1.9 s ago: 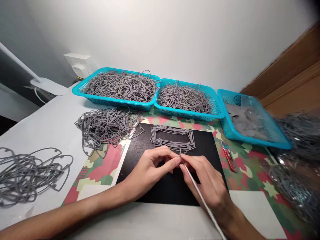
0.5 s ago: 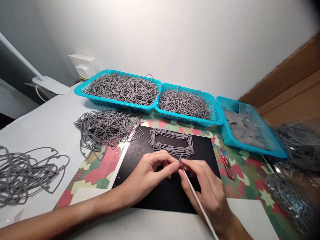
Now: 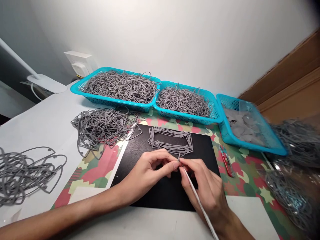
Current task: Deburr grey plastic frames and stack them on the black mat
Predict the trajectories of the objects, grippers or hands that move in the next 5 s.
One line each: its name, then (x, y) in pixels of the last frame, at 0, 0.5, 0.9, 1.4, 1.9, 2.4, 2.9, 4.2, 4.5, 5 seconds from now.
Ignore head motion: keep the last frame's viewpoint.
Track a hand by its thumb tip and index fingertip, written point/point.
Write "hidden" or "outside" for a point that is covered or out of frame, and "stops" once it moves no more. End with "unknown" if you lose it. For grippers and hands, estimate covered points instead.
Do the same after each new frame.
white-handled deburring knife: (199, 201) (242, 198) (274, 214) (219, 200) (239, 154) (225, 157) (201, 157) (210, 164) (204, 165) (203, 167)
grey plastic frame: (178, 159) (177, 162) (179, 177) (174, 171) (177, 145) (173, 140) (171, 139) hidden hidden hidden
left hand: (180, 164)/(182, 173) (181, 162)/(181, 171) (179, 179)/(184, 183) (176, 176)/(177, 170) (166, 147)/(163, 152) (160, 134)/(156, 138) (156, 129)/(152, 135) (130, 114)/(125, 119) (117, 112)/(115, 117) (60, 78)/(70, 93)
right hand: (184, 170)/(179, 161) (218, 163)/(214, 153) (254, 183)/(244, 172) (191, 170)/(186, 174) (204, 127)/(197, 138) (196, 132)/(190, 139) (189, 131)/(189, 139) (186, 139)/(186, 144) (187, 138)/(183, 140) (182, 141)/(182, 137)

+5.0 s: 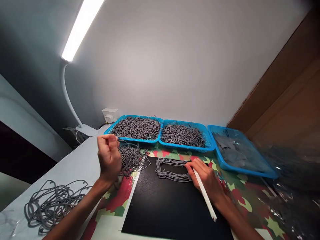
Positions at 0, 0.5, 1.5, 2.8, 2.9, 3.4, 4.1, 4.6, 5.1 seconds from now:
white-handled deburring knife: (204, 193) (204, 206) (221, 214) (208, 213) (209, 214) (206, 208) (199, 181) (199, 169) (196, 175)
grey plastic frame: (122, 148) (175, 197) (173, 210) (174, 207) (173, 207) (174, 208) (174, 185) (175, 169) hidden
left hand: (113, 135)/(114, 141) (177, 208)/(173, 205) (156, 196)/(152, 193) (158, 195)/(149, 192) (158, 194)/(149, 193) (157, 191)/(152, 193) (161, 170)/(160, 171) (161, 162)/(159, 161) (153, 159)/(147, 164)
right hand: (183, 169)/(183, 166) (186, 173)/(181, 176) (188, 198)/(193, 200) (192, 179)/(183, 177) (191, 182)/(183, 179) (188, 193)/(189, 191) (191, 178)/(189, 177) (189, 164)/(191, 167) (191, 162)/(192, 162)

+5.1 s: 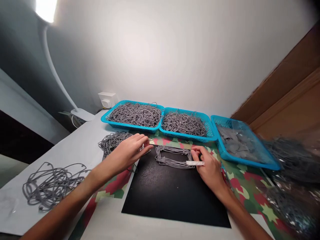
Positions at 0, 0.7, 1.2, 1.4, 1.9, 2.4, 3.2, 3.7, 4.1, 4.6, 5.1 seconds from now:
white-handled deburring knife: (195, 163) (195, 197) (199, 221) (207, 222) (222, 217) (202, 191) (197, 184) (195, 184) (187, 180) (191, 164) (194, 162)
grey plastic frame: hidden (155, 169) (168, 189) (172, 192) (173, 193) (168, 183) (168, 181) (165, 181) (165, 182) (167, 175) (171, 168)
left hand: (152, 146)/(146, 150) (157, 170)/(150, 170) (165, 206)/(169, 183) (162, 205)/(163, 188) (161, 190)/(155, 189) (153, 178)/(151, 177) (157, 172)/(153, 175) (156, 167)/(149, 173) (154, 167)/(150, 169) (154, 165)/(155, 168) (159, 158)/(155, 171)
right hand: (191, 151)/(192, 151) (183, 173)/(182, 168) (187, 191)/(178, 193) (195, 189)/(183, 192) (198, 185)/(190, 193) (190, 176)/(184, 176) (188, 171)/(181, 167) (185, 171)/(186, 176) (190, 176)/(189, 181) (186, 169)/(187, 170) (189, 163)/(190, 171)

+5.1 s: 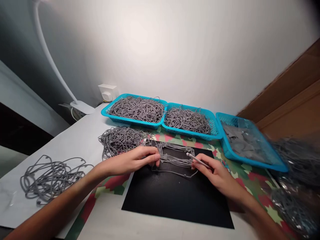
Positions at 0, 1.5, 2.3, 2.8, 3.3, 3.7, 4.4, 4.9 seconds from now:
white-handled deburring knife: (198, 161) (200, 153) (197, 148) (199, 147) (200, 147) (207, 167) (180, 206) (183, 187)
grey plastic frame: (174, 167) (179, 157) (179, 155) hidden hidden hidden hidden hidden
grey plastic frame: hidden hidden hidden hidden hidden (131, 158) (170, 216) (176, 197)
left hand: (163, 156)/(158, 169) (166, 149)/(159, 156) (164, 142)/(161, 147) (156, 146)/(150, 146) (148, 137)/(145, 141) (137, 148)/(137, 157) (157, 202)/(151, 187) (156, 184)/(152, 182)
right hand: (194, 162)/(194, 170) (194, 155)/(194, 160) (192, 148)/(192, 152) (198, 150)/(196, 151) (200, 150)/(196, 152) (204, 162)/(199, 159) (180, 229)/(187, 208) (188, 185)/(189, 189)

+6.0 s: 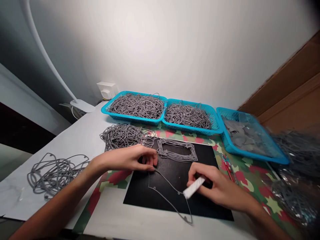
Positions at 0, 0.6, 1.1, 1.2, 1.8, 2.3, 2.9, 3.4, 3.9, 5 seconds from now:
white-handled deburring knife: (194, 187) (190, 190) (196, 159) (197, 158) (207, 153) (202, 149) (202, 146) (198, 147) (199, 146) (180, 174)
grey plastic frame: (170, 193) (169, 191) (175, 166) (176, 164) (180, 165) (179, 150) hidden hidden hidden hidden
grey plastic frame: hidden hidden hidden hidden hidden hidden hidden hidden (123, 93) (169, 186)
left hand: (157, 170)/(156, 169) (158, 169)/(155, 172) (160, 155)/(156, 159) (160, 155)/(156, 158) (161, 151)/(158, 153) (163, 142)/(162, 144) (153, 136)/(148, 140) (150, 145)/(142, 150) (103, 37)/(104, 62) (148, 164)/(142, 167)
right hand: (191, 182)/(193, 187) (193, 181)/(191, 187) (196, 160)/(192, 161) (194, 159)/(192, 160) (197, 154)/(199, 161) (196, 148)/(196, 153) (198, 147)/(197, 146) (199, 149)/(197, 149) (199, 147)/(198, 147) (184, 178)/(187, 181)

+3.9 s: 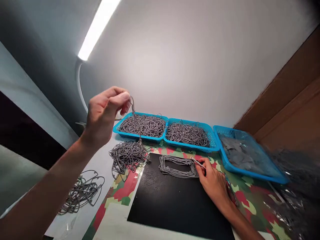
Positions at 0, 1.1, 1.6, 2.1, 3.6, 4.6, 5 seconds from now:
white-handled deburring knife: (198, 163) (180, 192) (182, 195) (185, 199) (202, 182) (204, 181) (202, 178)
grey plastic frame: (136, 123) (169, 203) (164, 187) (162, 188) (188, 199) (189, 196) (188, 193)
grey plastic frame: hidden (147, 178) (138, 168) (128, 161) (144, 174) stops
left hand: (128, 94)/(126, 106) (150, 180)/(144, 183) (133, 160)/(129, 162) (113, 146)/(108, 148) (141, 164)/(138, 166) (184, 197)/(181, 199) (182, 189)/(177, 193)
right hand: (198, 164)/(198, 164) (184, 196)/(186, 199) (186, 198)/(186, 199) (191, 200)/(194, 206) (198, 187)/(197, 188) (198, 182)/(199, 191) (197, 181)/(194, 184)

